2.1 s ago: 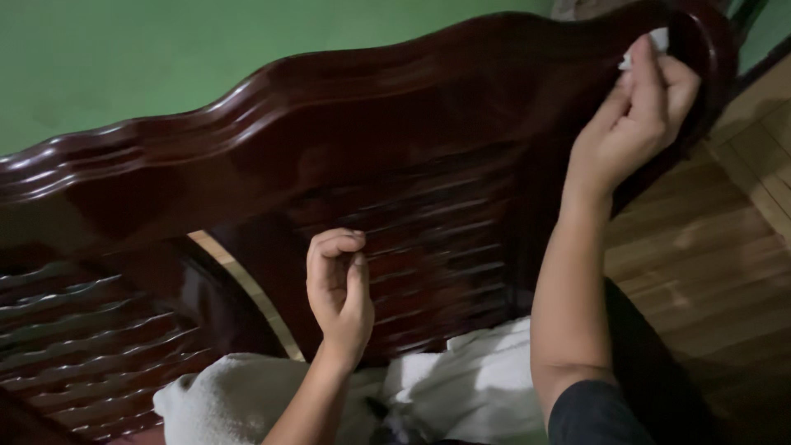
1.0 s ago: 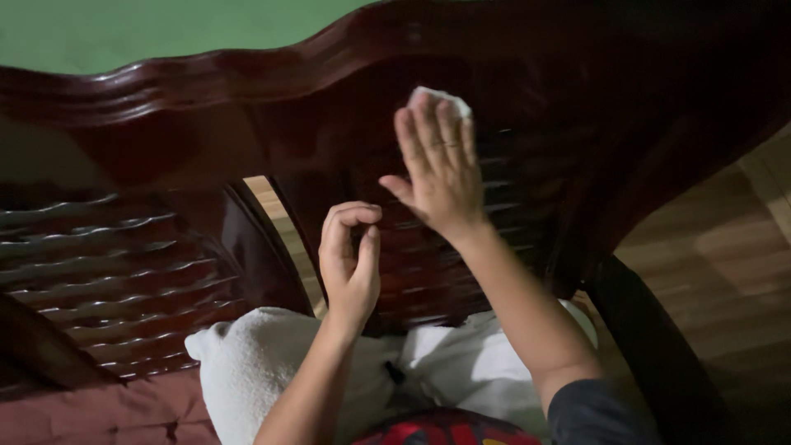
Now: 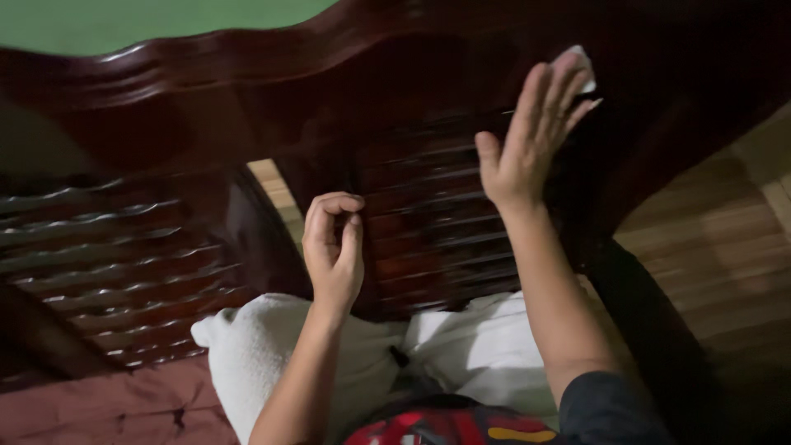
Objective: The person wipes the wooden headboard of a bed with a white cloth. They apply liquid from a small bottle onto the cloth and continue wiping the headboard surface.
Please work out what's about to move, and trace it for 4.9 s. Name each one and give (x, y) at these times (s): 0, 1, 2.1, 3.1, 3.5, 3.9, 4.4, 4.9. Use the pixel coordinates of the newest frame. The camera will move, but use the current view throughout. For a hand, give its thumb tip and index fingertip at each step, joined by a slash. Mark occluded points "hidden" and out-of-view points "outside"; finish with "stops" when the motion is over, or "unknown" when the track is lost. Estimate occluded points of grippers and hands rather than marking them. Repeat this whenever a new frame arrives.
small white cloth: (578, 68) (372, 92) (385, 144) (448, 123) (563, 113) (569, 107) (393, 130) (445, 151)
left hand: (353, 216)/(358, 209) (319, 215)/(305, 180) (335, 212)/(331, 176) (348, 228)/(354, 202) (349, 228)/(354, 204) (352, 230)/(354, 205) (348, 221)/(345, 202) (350, 225)/(352, 209)
right hand: (485, 139)/(548, 72) (329, 175)/(354, 102) (355, 198)/(377, 154) (414, 181)/(445, 126) (508, 163)/(568, 115) (504, 157)/(570, 113) (351, 186)/(394, 133) (401, 199)/(447, 151)

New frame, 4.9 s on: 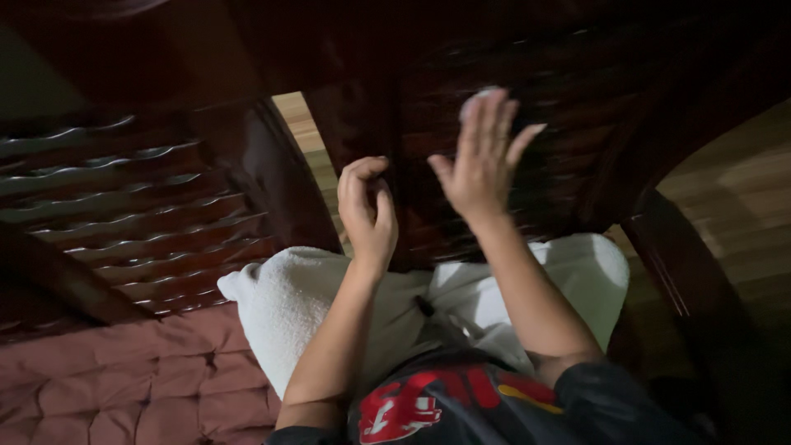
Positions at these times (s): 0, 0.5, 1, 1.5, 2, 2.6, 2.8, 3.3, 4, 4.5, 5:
small white cloth: (477, 101) (577, 84) (429, 102) (408, 146) (581, 115) (408, 142) (411, 128) (586, 87) (596, 70) (587, 118) (570, 157)
left hand: (378, 185)/(380, 167) (383, 187)/(388, 167) (383, 179)/(386, 167) (381, 179)/(384, 167) (383, 188)/(389, 171) (377, 185)/(381, 175) (372, 185)/(375, 174) (383, 188)/(390, 176) (418, 194)/(429, 184) (475, 192)/(488, 183) (479, 195)/(492, 188)
right hand: (428, 157)/(479, 102) (501, 129)/(577, 90) (385, 150)/(431, 106) (399, 185)/(407, 146) (520, 147)/(582, 119) (384, 189)/(398, 148) (400, 170)/(409, 132) (511, 127)/(576, 94) (517, 120)/(589, 75) (529, 156)/(588, 120) (568, 168)/(573, 153)

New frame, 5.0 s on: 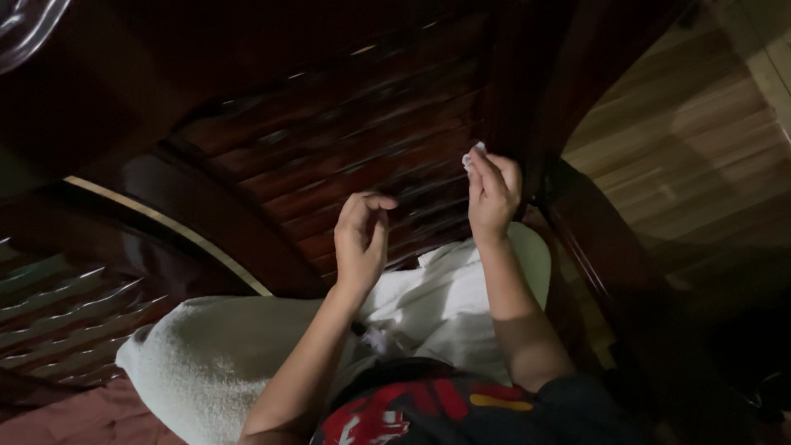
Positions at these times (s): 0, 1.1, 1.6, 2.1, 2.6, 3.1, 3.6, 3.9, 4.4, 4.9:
small white cloth: (473, 155) hidden hidden hidden outside (526, 41) (549, 54) (573, 22) (497, 126) (483, 110)
left hand: (380, 214)/(390, 205) (384, 210)/(395, 204) (383, 211)/(393, 204) (385, 211)/(394, 204) (374, 215)/(383, 206) (369, 215)/(377, 210) (371, 221)/(379, 213) (375, 222)/(383, 216) (343, 237)/(350, 229) (308, 247)/(312, 238)
right hand: (475, 165)/(475, 151) outside outside unknown

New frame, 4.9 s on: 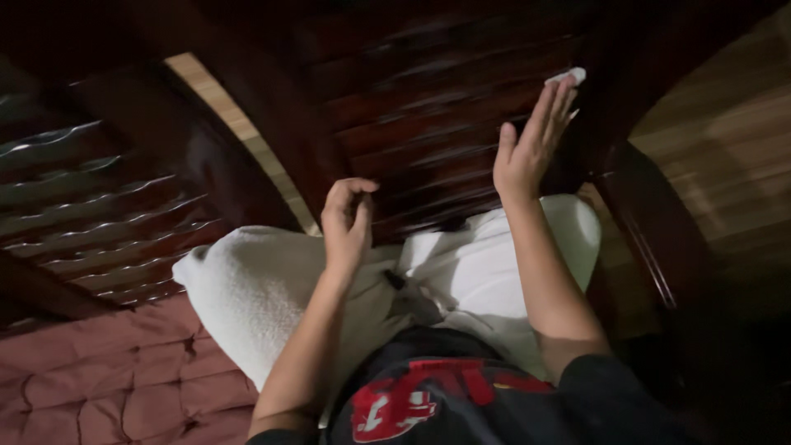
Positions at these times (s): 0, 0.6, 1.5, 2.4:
small white cloth: (567, 78) (428, 107) (567, 100) (435, 128)
right hand: (504, 118)/(550, 82) (387, 161)/(415, 114) (498, 139)/(554, 101) (394, 178)/(424, 134)

